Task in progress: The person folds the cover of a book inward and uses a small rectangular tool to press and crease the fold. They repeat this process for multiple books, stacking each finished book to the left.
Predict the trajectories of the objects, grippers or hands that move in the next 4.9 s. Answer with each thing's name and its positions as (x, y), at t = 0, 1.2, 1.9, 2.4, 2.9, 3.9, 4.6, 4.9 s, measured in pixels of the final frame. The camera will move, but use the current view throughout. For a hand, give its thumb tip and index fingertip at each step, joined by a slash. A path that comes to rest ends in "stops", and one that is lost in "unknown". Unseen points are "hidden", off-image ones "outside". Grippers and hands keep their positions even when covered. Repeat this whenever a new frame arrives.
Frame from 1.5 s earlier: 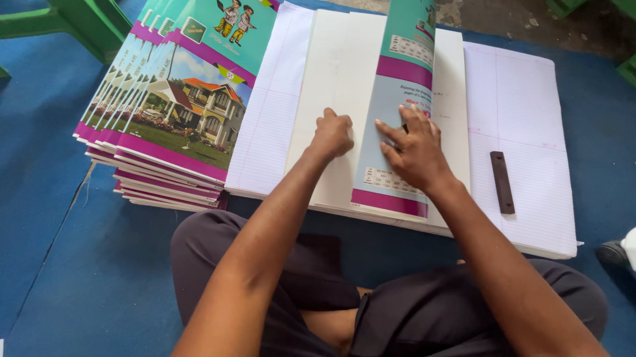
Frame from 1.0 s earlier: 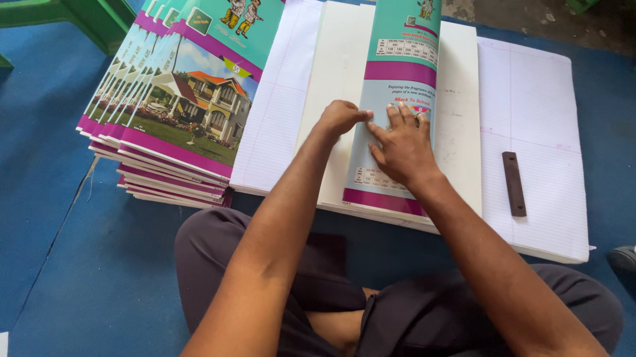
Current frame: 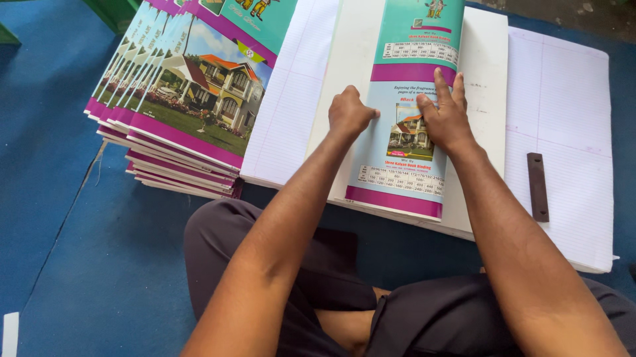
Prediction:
teal and purple notebook cover: (409, 91) (406, 95) (407, 99) (406, 101) stops
left hand: (378, 112)/(357, 100) (360, 112)/(356, 107) (373, 110)/(370, 103) (379, 127)/(380, 101) (386, 114)/(395, 86) (387, 112)/(389, 93) (384, 109)/(391, 90) (385, 107)/(391, 88)
right hand: (420, 98)/(438, 71) (409, 100)/(429, 75) (403, 108)/(423, 80) (416, 99)/(425, 82) (411, 107)/(427, 69) (401, 109)/(436, 78) (433, 89)/(434, 84) (481, 110)/(485, 107)

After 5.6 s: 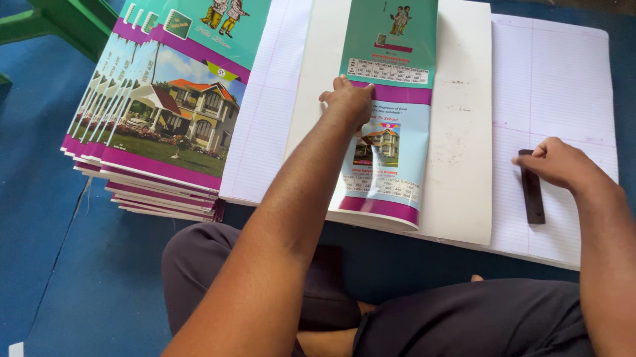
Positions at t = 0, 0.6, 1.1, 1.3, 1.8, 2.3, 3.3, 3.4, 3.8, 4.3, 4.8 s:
teal and purple notebook cover: (386, 99) (387, 99) (389, 99) (391, 100) (394, 100) (395, 105) (394, 117) (396, 118) (394, 121) (398, 122) (395, 113)
dark brown rectangular creasing tool: (532, 186) (523, 137) (417, 119) (416, 121) (420, 104) (419, 68) (426, 20) (426, 13) (425, 1) (425, 2) (428, 37)
left hand: (358, 127)/(375, 85) (359, 130)/(376, 84) (361, 132)/(380, 84) (364, 125)/(379, 85) (365, 130)/(382, 85) (367, 125)/(381, 88) (365, 141)/(379, 100) (366, 143)/(380, 101) (370, 139)/(380, 106) (374, 135)/(379, 107) (382, 110)/(379, 100)
right hand: (515, 162)/(537, 165) (522, 143)/(526, 126) (435, 130)/(417, 117) (440, 134)/(417, 126) (439, 118)/(421, 113) (431, 80)/(432, 84) (440, 43)/(437, 38) (440, 32)/(438, 31) (440, 20)/(441, 22) (457, 29)/(444, 10) (457, 61)/(446, 42)

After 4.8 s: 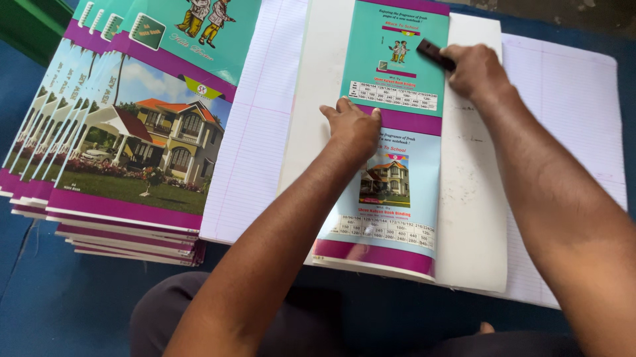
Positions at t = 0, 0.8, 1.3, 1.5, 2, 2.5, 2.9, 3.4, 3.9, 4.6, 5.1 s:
teal and purple notebook cover: (389, 124) (385, 101) (384, 101) (385, 98) (381, 97) (378, 96) (378, 96) (374, 93) (366, 93) (369, 97) (372, 97)
dark brown rectangular creasing tool: (442, 59) (433, 99) (429, 128) (428, 143) (427, 170) (431, 206) (431, 233) (437, 231) (512, 191) (519, 210) (519, 210)
left hand: (376, 122)/(373, 110) (364, 142)/(366, 92) (360, 141)/(367, 90) (357, 140)/(366, 88) (354, 141)/(363, 88) (354, 142)/(361, 88) (349, 130)/(354, 93) (344, 137)/(354, 107) (334, 132)/(344, 107) (357, 143)/(344, 123) (363, 141)/(344, 122)
right hand: (453, 71)/(442, 50) (445, 102)/(427, 83) (438, 132)/(417, 109) (435, 145)/(416, 125) (427, 170)/(414, 152) (433, 195)/(416, 184) (436, 221)/(415, 211) (444, 213)/(425, 201) (499, 194)/(498, 166) (433, 173)/(442, 159) (410, 180)/(411, 160)

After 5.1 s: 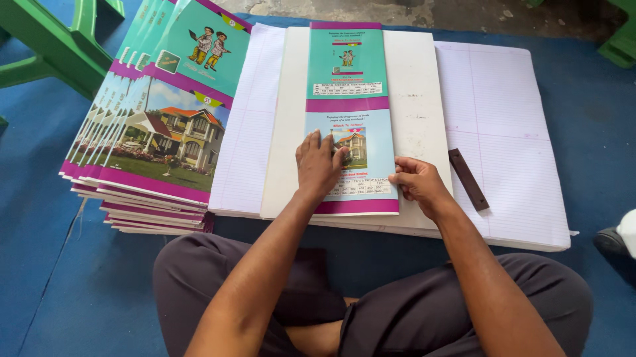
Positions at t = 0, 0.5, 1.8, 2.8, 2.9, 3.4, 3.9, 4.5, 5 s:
teal and purple notebook cover: (349, 111) (346, 107) (334, 93) (257, 93) (250, 92) (195, 92) (189, 97) stops
teal and purple notebook cover: (415, 121) (415, 121) (415, 121) (415, 121) (415, 121) (415, 121) (415, 121) (415, 121) (362, 122)
left hand: (345, 148)/(329, 135) (401, 138)/(362, 129) (359, 114)/(337, 100) (220, 108)/(215, 96) (214, 110)/(207, 97) (156, 106)/(149, 82) (155, 120)/(143, 98) (275, 143)/(267, 128) (298, 166)/(277, 145)
right hand: (390, 177)/(390, 161) (392, 166)/(386, 148) (418, 168)/(427, 151) (424, 171)/(448, 166) (425, 171)/(448, 167) (429, 172)/(452, 169) (432, 174)/(455, 171) (434, 171)/(451, 173) (438, 173)/(450, 165)

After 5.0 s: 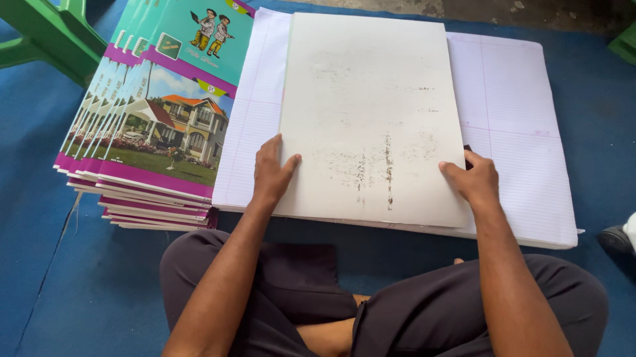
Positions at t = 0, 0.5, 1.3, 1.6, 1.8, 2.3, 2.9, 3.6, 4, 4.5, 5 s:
teal and purple notebook cover: (370, 113) (372, 112) (382, 111) (389, 112) (394, 111) (371, 111) (363, 113) (358, 103) (354, 99) (358, 100) (363, 102)
left hand: (299, 157)/(277, 135) (297, 154)/(273, 134) (289, 154)/(283, 138) (300, 154)/(293, 138) (308, 155)/(301, 139) (324, 158)/(309, 144) (323, 140)/(320, 133) (341, 108)/(330, 133) (333, 114)/(333, 124) (339, 118)/(336, 128) (341, 121)/(328, 134)
right hand: (441, 166)/(452, 158) (455, 160)/(463, 144) (480, 151)/(484, 136) (487, 143)/(484, 128) (501, 126)/(481, 102) (450, 138)/(444, 102) (399, 152)/(405, 121) (351, 160)/(353, 131) (337, 153)/(344, 130) (372, 93)/(387, 60) (374, 105)/(390, 73)

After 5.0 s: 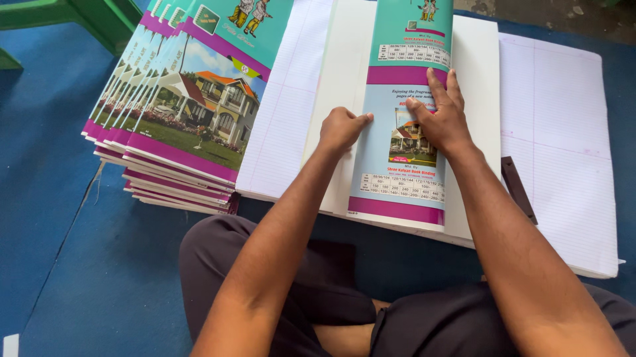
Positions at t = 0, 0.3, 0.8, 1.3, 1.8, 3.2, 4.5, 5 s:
teal and purple notebook cover: (403, 99) (401, 100) (400, 104) (400, 105) (401, 105) (397, 111) stops
left hand: (372, 117)/(356, 128) (366, 122)/(343, 118) (353, 129)/(342, 117) (345, 127)/(345, 118) (348, 127)/(347, 117) (368, 152)/(370, 114) (362, 153)/(365, 120) (362, 152)/(365, 116)
right hand: (409, 103)/(430, 71) (401, 105)/(423, 74) (395, 111)/(417, 80) (393, 112)/(414, 81) (392, 115)/(413, 84) (403, 109)/(421, 73) (395, 116)/(415, 87) (396, 114)/(416, 87)

